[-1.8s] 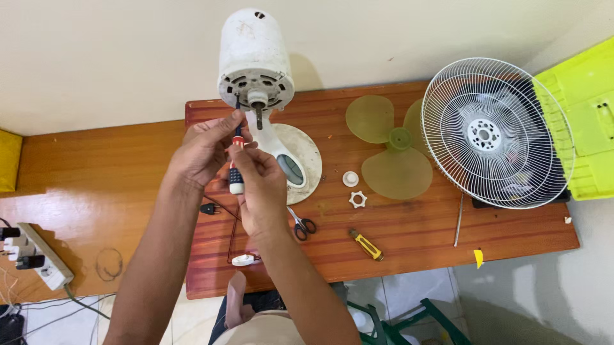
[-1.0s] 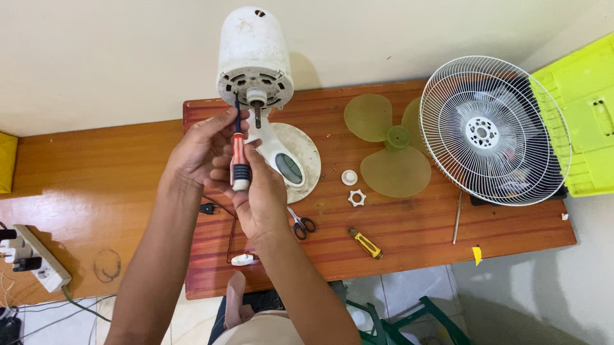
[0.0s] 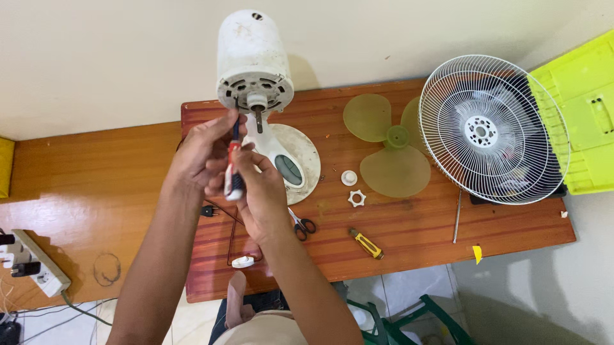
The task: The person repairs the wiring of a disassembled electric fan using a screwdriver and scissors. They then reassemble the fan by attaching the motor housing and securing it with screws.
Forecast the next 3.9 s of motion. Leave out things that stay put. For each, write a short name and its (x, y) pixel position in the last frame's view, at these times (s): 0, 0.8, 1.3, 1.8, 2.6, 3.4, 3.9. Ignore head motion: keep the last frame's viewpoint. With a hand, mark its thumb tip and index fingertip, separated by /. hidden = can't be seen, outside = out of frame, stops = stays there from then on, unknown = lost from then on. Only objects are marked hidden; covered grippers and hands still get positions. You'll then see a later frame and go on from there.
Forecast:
red-handled screwdriver: (235, 151) (329, 176) (323, 179) (303, 181) (278, 184) (286, 150) (287, 140)
left hand: (228, 116)/(240, 126) (297, 182)/(298, 175) (294, 182)/(295, 178) (280, 181)/(287, 181) (236, 156)/(249, 157) (264, 110)/(275, 105) (265, 100)/(275, 97)
right hand: (238, 154)/(228, 156) (323, 177)/(331, 181) (323, 181)/(328, 178) (286, 184)/(288, 183) (285, 193)/(284, 175) (288, 158)/(288, 146) (289, 145)/(290, 133)

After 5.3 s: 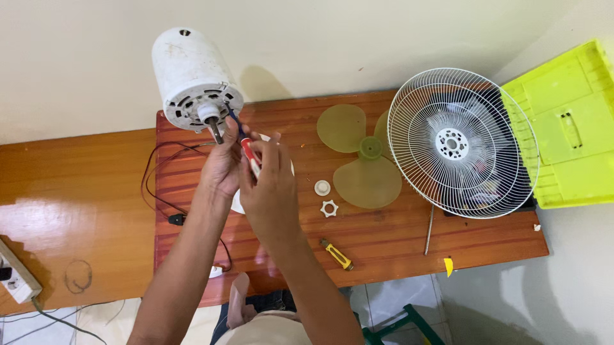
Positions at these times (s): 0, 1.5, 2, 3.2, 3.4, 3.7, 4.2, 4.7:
red-handled screwdriver: (246, 145) (282, 157) (309, 175) (297, 178) (272, 179) (258, 179) (239, 175) (236, 171)
left hand: (224, 117)/(239, 119) (273, 154)/(280, 149) (290, 185)/(288, 181) (258, 153)/(260, 146) (231, 153)/(233, 146) (219, 154)/(221, 147) (212, 136)/(219, 133) (209, 132)/(216, 129)
right hand: (242, 156)/(254, 143) (281, 171)/(289, 159) (307, 183)/(314, 180) (298, 189)/(299, 173) (275, 192)/(275, 173) (260, 193)/(259, 173) (232, 190)/(239, 176) (227, 185)/(235, 170)

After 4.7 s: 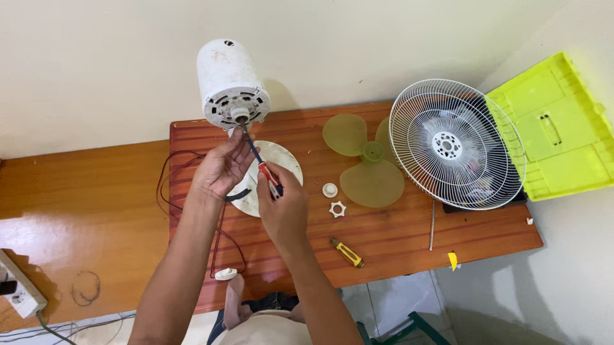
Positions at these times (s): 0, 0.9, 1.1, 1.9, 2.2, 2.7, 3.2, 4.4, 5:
red-handled screwdriver: (263, 167) (256, 148) (256, 150) (249, 149) (248, 148) (247, 149) (250, 147) (246, 136) (253, 140)
left hand: (236, 133)/(242, 131) (243, 134)/(255, 125) (243, 128)/(254, 123) (239, 131)/(252, 125) (237, 132)/(252, 128) (241, 127)/(249, 125) (217, 122)/(218, 127) (217, 80)/(194, 69) (236, 100)/(196, 66)
right hand: (261, 175)/(268, 162) (254, 151)/(261, 147) (250, 159)/(267, 146) (244, 155)/(254, 159) (241, 166)/(253, 167) (241, 165)/(251, 148) (245, 161)/(254, 145) (242, 150)/(251, 132) (250, 146)/(254, 124)

